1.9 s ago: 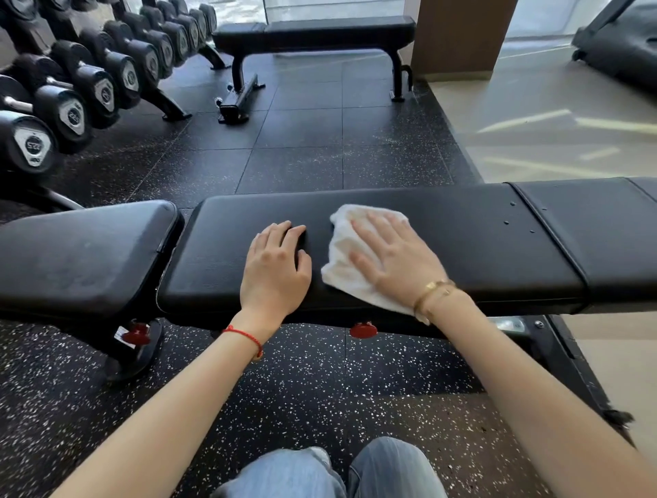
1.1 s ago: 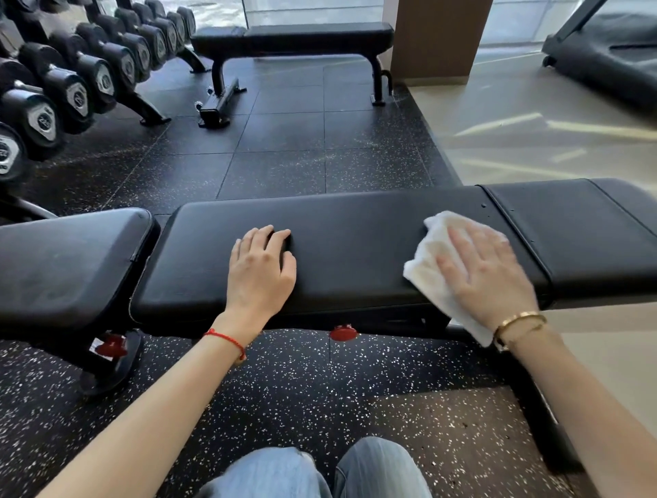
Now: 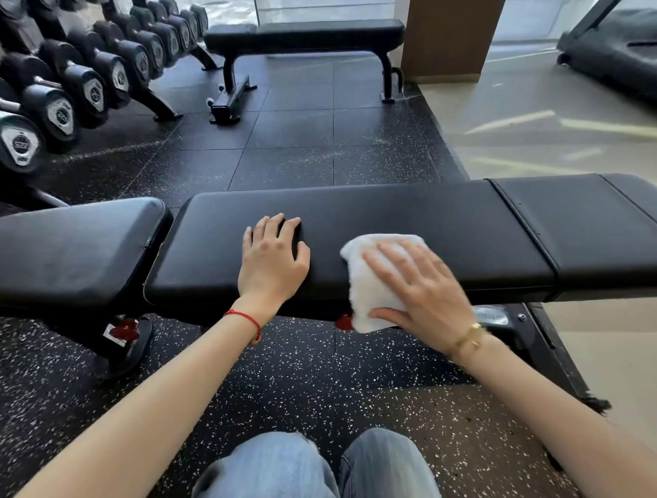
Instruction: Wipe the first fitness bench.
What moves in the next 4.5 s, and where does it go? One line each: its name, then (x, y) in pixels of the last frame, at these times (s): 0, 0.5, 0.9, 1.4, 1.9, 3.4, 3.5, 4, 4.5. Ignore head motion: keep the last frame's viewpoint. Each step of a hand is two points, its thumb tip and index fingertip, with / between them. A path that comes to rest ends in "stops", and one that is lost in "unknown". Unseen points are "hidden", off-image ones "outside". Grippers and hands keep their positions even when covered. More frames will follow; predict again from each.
white cleaning cloth: (382, 280) (399, 278) (440, 275) (420, 238) (407, 248) (415, 268) (381, 281) (456, 275) (464, 251)
right hand: (367, 307)/(373, 254) (377, 303)/(389, 250) (420, 279)/(434, 237) (405, 234)/(407, 211) (395, 244)/(393, 216) (391, 277)/(402, 233) (358, 303)/(372, 249) (425, 284)/(450, 239) (448, 236)/(463, 213)

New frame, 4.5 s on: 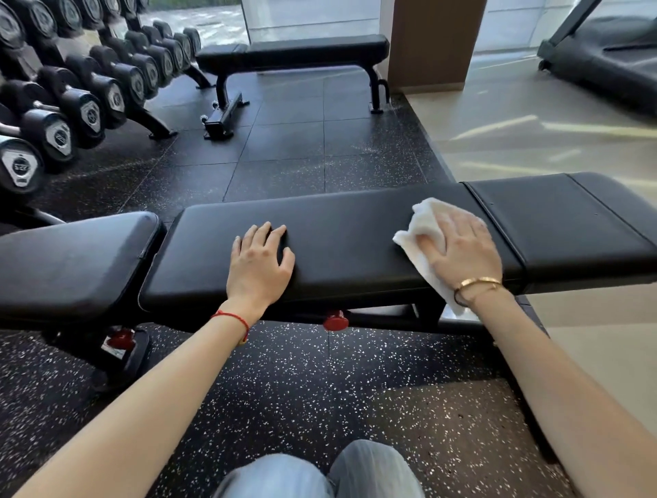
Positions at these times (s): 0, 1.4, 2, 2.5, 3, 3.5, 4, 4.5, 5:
white cleaning cloth: (439, 249) (533, 246) (544, 239) (532, 265) (531, 262) (543, 227) (543, 221) (579, 241) (602, 238)
left hand: (285, 249)/(279, 227) (433, 234)/(414, 213) (425, 235)/(414, 211) (426, 235)/(412, 213) (425, 235)/(411, 213) (426, 235)/(412, 213) (429, 235)/(411, 214) (473, 230)/(462, 209) (483, 237)/(471, 214)
right hand: (422, 236)/(438, 214) (522, 243)/(511, 212) (536, 236)/(521, 207) (523, 293)/(517, 238) (518, 288)/(512, 237) (536, 216)/(531, 192) (533, 211)/(535, 189) (577, 235)/(560, 207) (599, 229)/(592, 204)

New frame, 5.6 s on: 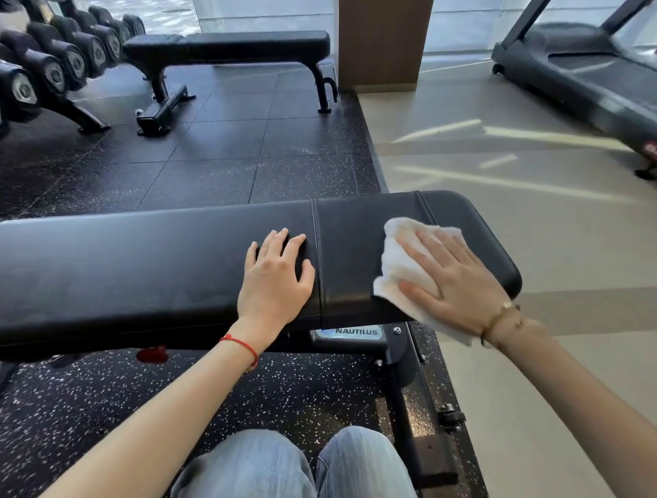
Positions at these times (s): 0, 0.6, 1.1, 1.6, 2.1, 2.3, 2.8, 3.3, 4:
white cleaning cloth: (423, 275) (387, 288) (379, 285) (417, 277) (388, 253) (389, 222) (427, 223) (413, 277) (386, 282)
right hand: (403, 281)/(403, 236) (353, 322)/(361, 262) (345, 322)/(360, 260) (378, 269)/(403, 236) (361, 253)/(365, 212) (358, 219)/(372, 190) (399, 213)/(417, 186) (379, 280)/(390, 243) (360, 282)/(368, 242)

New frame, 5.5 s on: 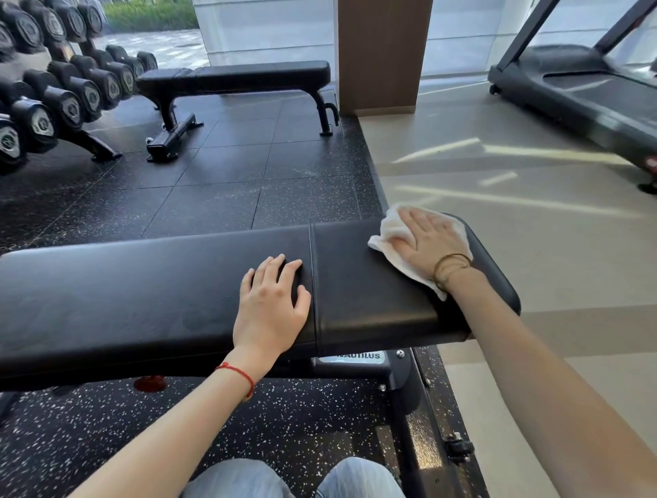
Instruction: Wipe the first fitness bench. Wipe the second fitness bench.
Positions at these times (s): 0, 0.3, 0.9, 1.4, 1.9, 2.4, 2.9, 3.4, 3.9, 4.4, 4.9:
white cleaning cloth: (421, 246) (395, 303) (376, 323) (396, 304) (421, 275) (449, 261) (445, 261) (433, 286) (425, 264) (535, 4) outside
left hand: (299, 289)/(294, 265) (299, 288)/(294, 264) (296, 287)/(293, 262) (298, 288)/(294, 264) (299, 287)/(295, 264) (349, 281)/(339, 250) (354, 283)/(341, 255) (352, 282)/(341, 255) (333, 252)/(330, 243) (293, 17)/(301, 20) outside
right hand: (396, 236)/(406, 210) (368, 305)/(368, 263) (344, 341)/(352, 292) (370, 305)/(375, 261) (388, 268)/(399, 234) (430, 250)/(445, 221) (423, 252)/(431, 221) (409, 280)/(405, 241) (403, 261)/(399, 232) outside outside

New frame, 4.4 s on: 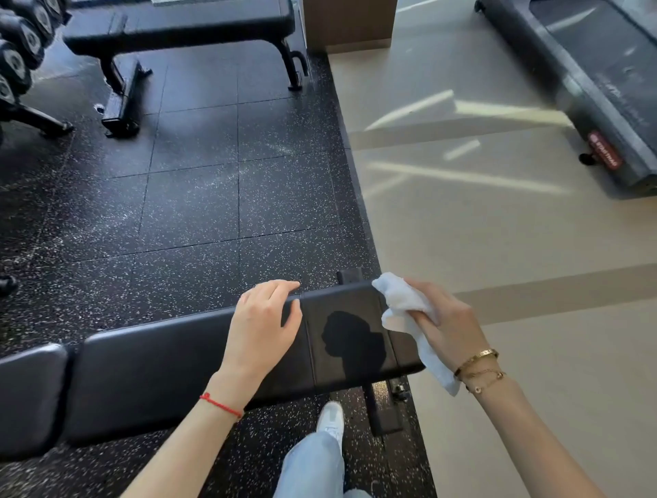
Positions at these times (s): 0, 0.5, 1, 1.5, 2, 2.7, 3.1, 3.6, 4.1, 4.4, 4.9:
white cleaning cloth: (415, 320) (565, 227) outside (644, 40) outside outside (179, 10) (175, 121) (215, 265) (238, 304) (243, 310)
left hand: (291, 305)/(294, 289) (323, 235)/(329, 212) (519, 122)/(500, 117) (503, 74)/(488, 64) outside (244, 22)/(225, 23) (284, 57)/(269, 69) (285, 142)/(274, 157) (302, 260)/(297, 273) (315, 292)/(312, 306) (327, 296)/(331, 314)
right hand: (410, 308)/(403, 283) (567, 196)/(542, 179) outside (637, 25)/(608, 25) outside outside (172, 13)/(156, 23) (170, 125)/(170, 142) (212, 267)/(222, 291) (242, 303)/(256, 319) (255, 302)/(254, 322)

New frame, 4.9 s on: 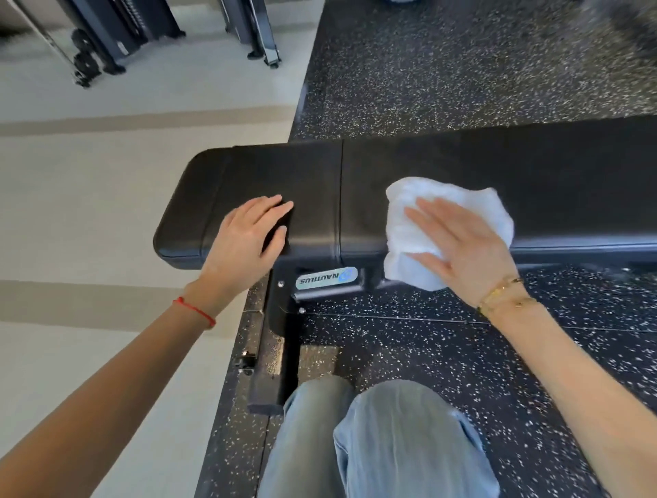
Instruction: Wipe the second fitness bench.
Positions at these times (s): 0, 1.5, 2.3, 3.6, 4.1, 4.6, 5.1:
white cleaning cloth: (443, 230) (306, 228) (390, 232) (452, 234) (515, 232) (506, 228) (543, 228)
left hand: (281, 227)/(285, 206) (230, 216)/(234, 198) (231, 216)/(235, 199) (379, 211)/(379, 195) (390, 208)/(387, 190) (393, 207)/(390, 187) (456, 202)/(444, 186)
right hand: (419, 248)/(419, 206) (273, 258)/(274, 209) (351, 261)/(359, 210) (408, 268)/(420, 214) (477, 264)/(482, 210) (476, 264)/(475, 209) (505, 259)/(507, 204)

